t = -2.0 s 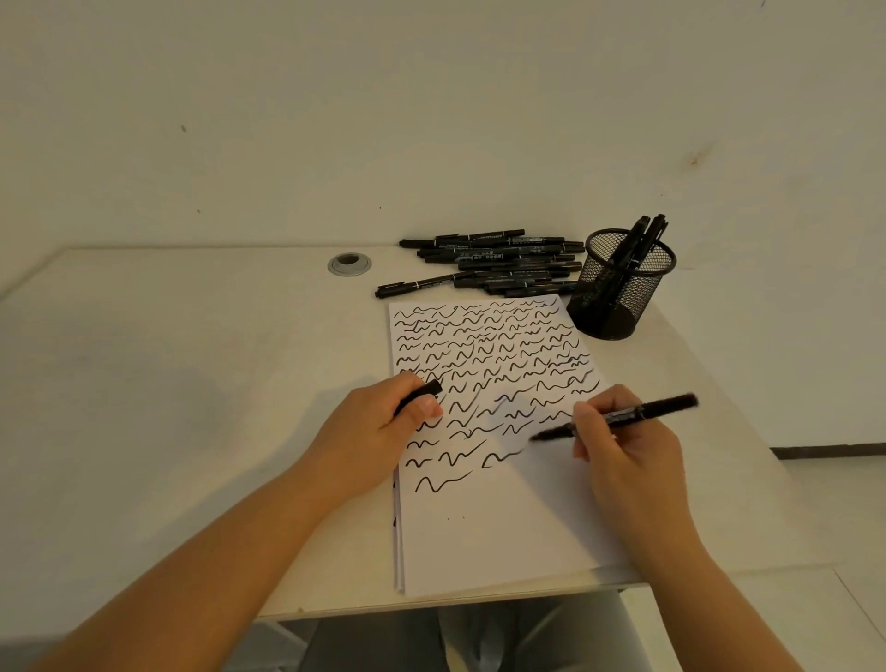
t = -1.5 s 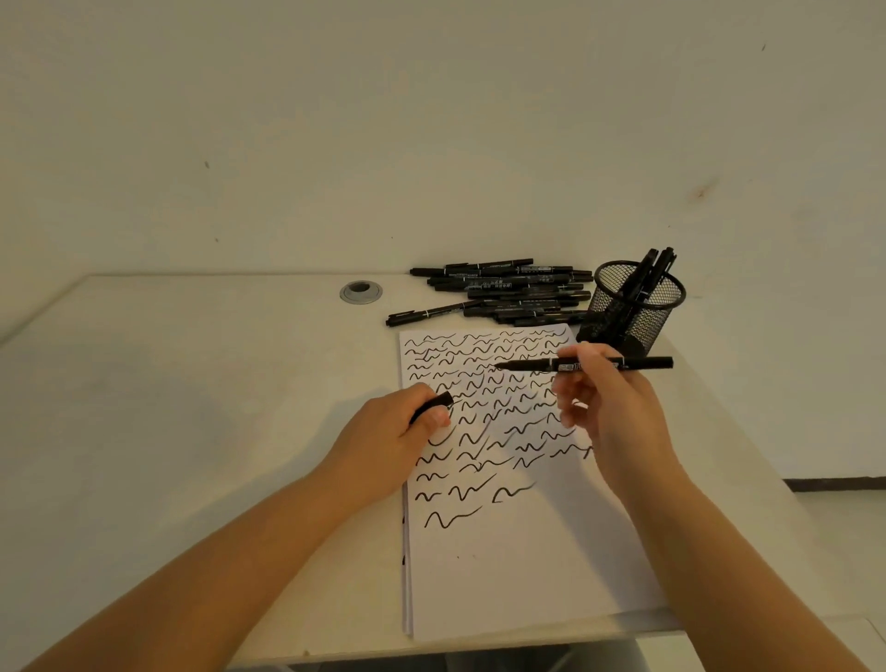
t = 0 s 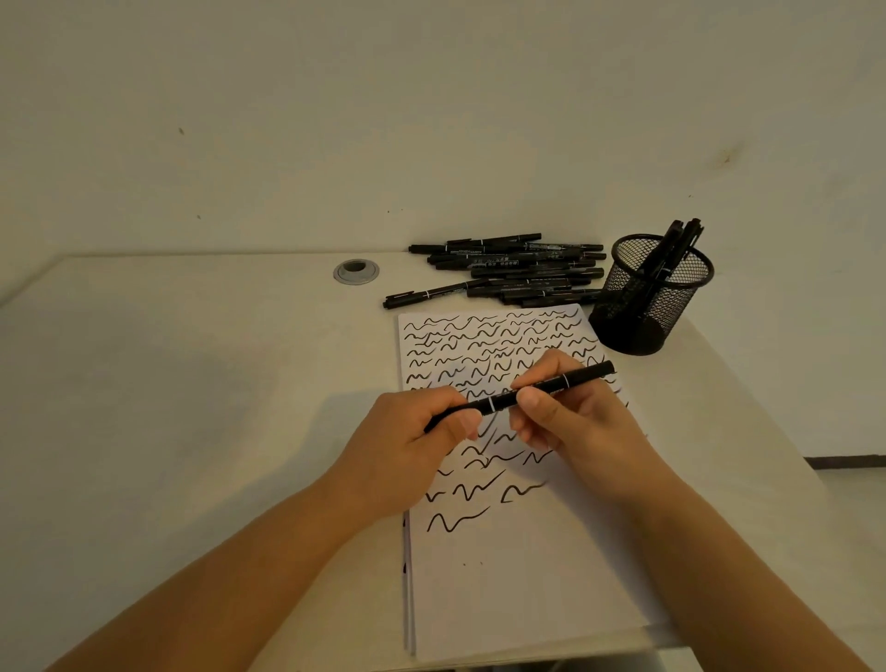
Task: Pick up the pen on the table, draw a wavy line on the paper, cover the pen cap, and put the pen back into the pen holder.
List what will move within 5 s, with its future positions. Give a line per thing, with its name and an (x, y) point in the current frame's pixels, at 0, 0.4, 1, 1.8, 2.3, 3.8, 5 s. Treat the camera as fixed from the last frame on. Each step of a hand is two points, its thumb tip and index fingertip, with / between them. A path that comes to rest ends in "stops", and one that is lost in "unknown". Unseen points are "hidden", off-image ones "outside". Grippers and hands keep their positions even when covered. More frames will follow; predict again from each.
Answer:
slim black marker pen: (523, 392) (523, 391) (519, 372) (701, 221) (665, 252) hidden hidden
thick black marker pen: hidden hidden hidden (521, 290) (521, 294) (864, 421) (701, 418)
black pen cap: (454, 414) (457, 412) (459, 392) hidden hidden hidden hidden
black pen cap: hidden hidden hidden hidden hidden (375, 405) (457, 392)
left hand: (476, 405)/(478, 435) (470, 406)/(476, 438) (477, 387)/(479, 393) (483, 284)/(481, 277) (495, 285)/(491, 276) (370, 400)/(384, 445) (460, 390)/(465, 411)
right hand: (520, 394)/(515, 396) (518, 391)/(514, 392) (498, 405)/(480, 378) (689, 212)/(705, 179) (654, 250)/(672, 217) (806, 382)/(792, 402) (643, 403)/(647, 410)

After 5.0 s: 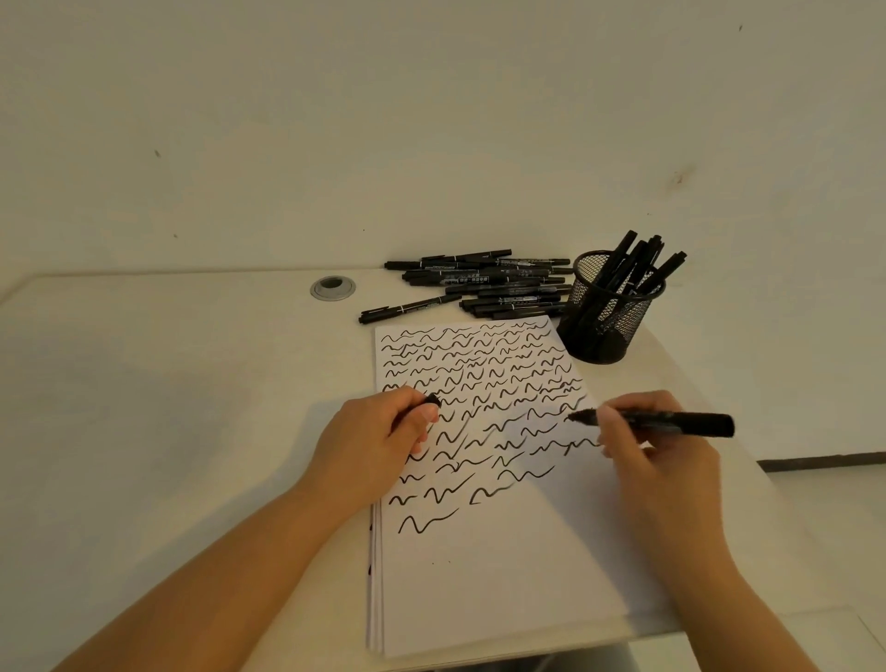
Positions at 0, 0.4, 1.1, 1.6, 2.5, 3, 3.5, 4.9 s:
thick black marker pen: (652, 421) (559, 357) (520, 390) (531, 414) (537, 438) (506, 397) (528, 312) hidden
thick black marker pen: (464, 280) (464, 280) (464, 280) (464, 280) (464, 280) (464, 280) (464, 280) (459, 256)
black pen cap: (428, 403) (425, 403) (441, 418) (452, 432) (462, 465) (427, 408) hidden hidden
left hand: (430, 402)/(435, 422) (435, 407)/(443, 409) (456, 423)/(460, 413) (471, 428)/(469, 433) (476, 461)/(482, 496) (451, 405)/(471, 408) (545, 309)/(536, 299) (430, 258)/(424, 254)
right hand: (601, 409)/(603, 415) (546, 334)/(517, 354) (500, 377)/(495, 392) (510, 389)/(497, 422) (511, 415)/(509, 453) (532, 370)/(526, 377) (533, 331)/(527, 310) (602, 265)/(615, 220)

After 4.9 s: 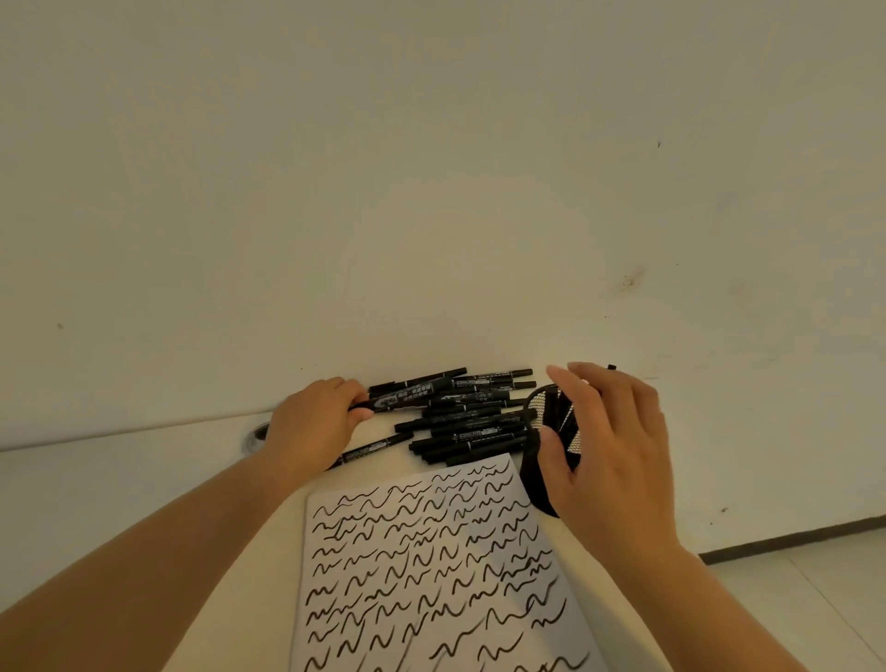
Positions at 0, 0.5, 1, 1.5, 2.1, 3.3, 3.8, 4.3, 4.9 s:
thick black marker pen: (401, 396) (456, 560) outside outside (647, 634) outside (483, 558) (468, 583) (444, 657)
black pen cap: (359, 406) (363, 565) hidden hidden outside (369, 665) (353, 653) (362, 665) outside
left hand: (371, 400)/(366, 392) (408, 568)/(411, 543) outside outside outside (377, 665)/outside (362, 664)/(374, 662) outside outside
right hand: (548, 423)/(555, 371) (405, 577)/(414, 566) (454, 637)/outside (456, 665)/outside (592, 585)/(581, 637) (607, 653)/outside (468, 524)/(439, 555) (455, 551)/(433, 586) (409, 609)/outside

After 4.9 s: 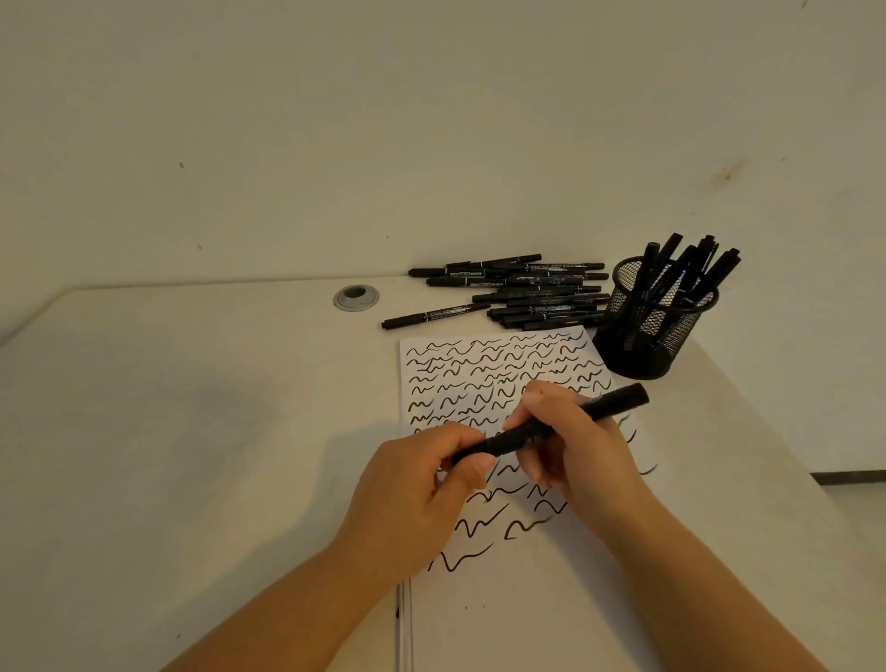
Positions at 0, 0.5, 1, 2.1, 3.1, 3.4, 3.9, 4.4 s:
thick black marker pen: (554, 424) (565, 429) (574, 439) (694, 254) hidden hidden hidden hidden
thick black marker pen: hidden hidden hidden (542, 279) (535, 294) (535, 294) (537, 271) (601, 373)
left hand: (502, 456)/(503, 464) (496, 451)/(508, 480) (500, 456)/(518, 499) (524, 316)/(525, 338) (529, 296)/(518, 287) (529, 297)/(518, 289) (497, 271)/(494, 275) (524, 391)/(537, 403)
right hand: (520, 395)/(509, 435) (527, 405)/(510, 448) (531, 417)/(512, 461) (680, 255)/(682, 231) (660, 279)/(671, 224) (663, 284)/(668, 247) (692, 285)/(673, 269) (546, 395)/(540, 400)

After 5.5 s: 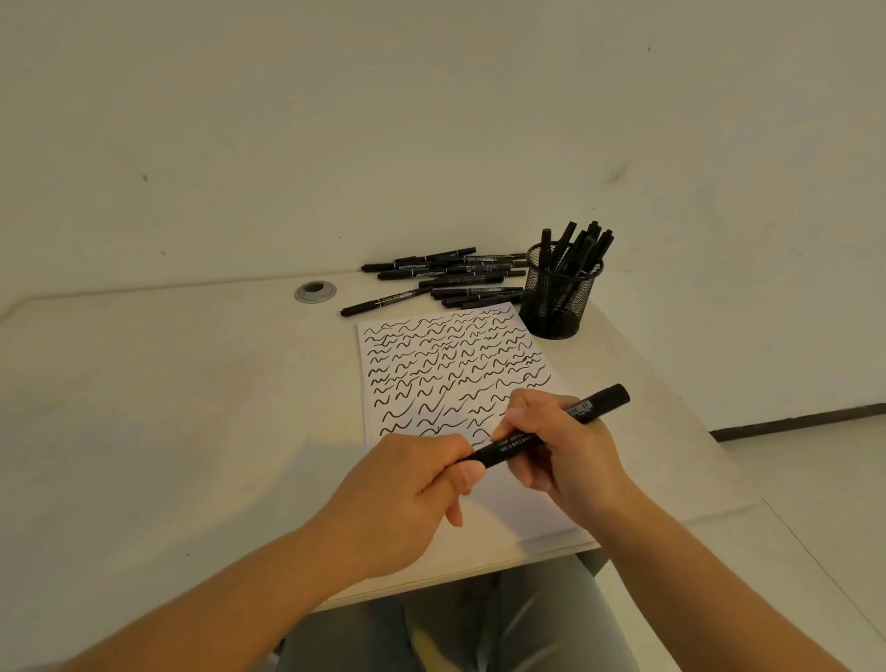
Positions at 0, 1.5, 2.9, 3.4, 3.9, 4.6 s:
thick black marker pen: (540, 428) (615, 397) (586, 337) (531, 340) (512, 360) (518, 369)
black pen cap: (468, 461) (375, 389) (461, 376) (463, 378) (450, 385) hidden
left hand: (482, 453)/(472, 494) (366, 389)/(398, 414) (469, 379)/(468, 395) (470, 380)/(468, 403) (468, 375)/(470, 384) (475, 389)/(470, 428)
right hand: (505, 411)/(504, 446) (584, 362)/(558, 373) (564, 319)/(544, 332) (512, 325)/(496, 344) (483, 345)/(483, 367) (490, 367)/(495, 390)

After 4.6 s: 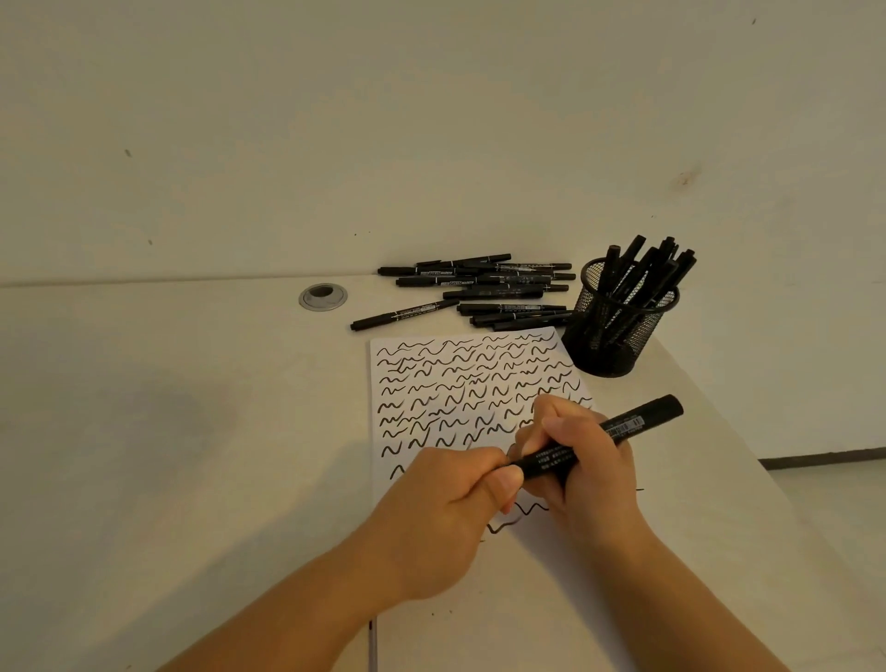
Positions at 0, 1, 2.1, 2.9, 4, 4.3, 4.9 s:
thick black marker pen: (581, 442) (524, 390) (677, 245) hidden hidden hidden hidden
slim black marker pen: hidden hidden (519, 279) (521, 292) (573, 298) (574, 374) (729, 393)
black pen cap: hidden hidden hidden hidden (510, 310) (490, 395) (395, 449)
left hand: (520, 462)/(513, 520) (524, 399)/(516, 413) (494, 277)/(493, 272) (506, 286)/(497, 284) (515, 315)/(526, 319) (523, 389)/(524, 381) (413, 451)/(397, 439)
right hand: (540, 429)/(546, 462) (521, 423)/(514, 383) (646, 257)/(682, 184) (625, 299)/(634, 254) (540, 327)/(525, 314) (541, 361)/(512, 384) (684, 380)/(654, 392)

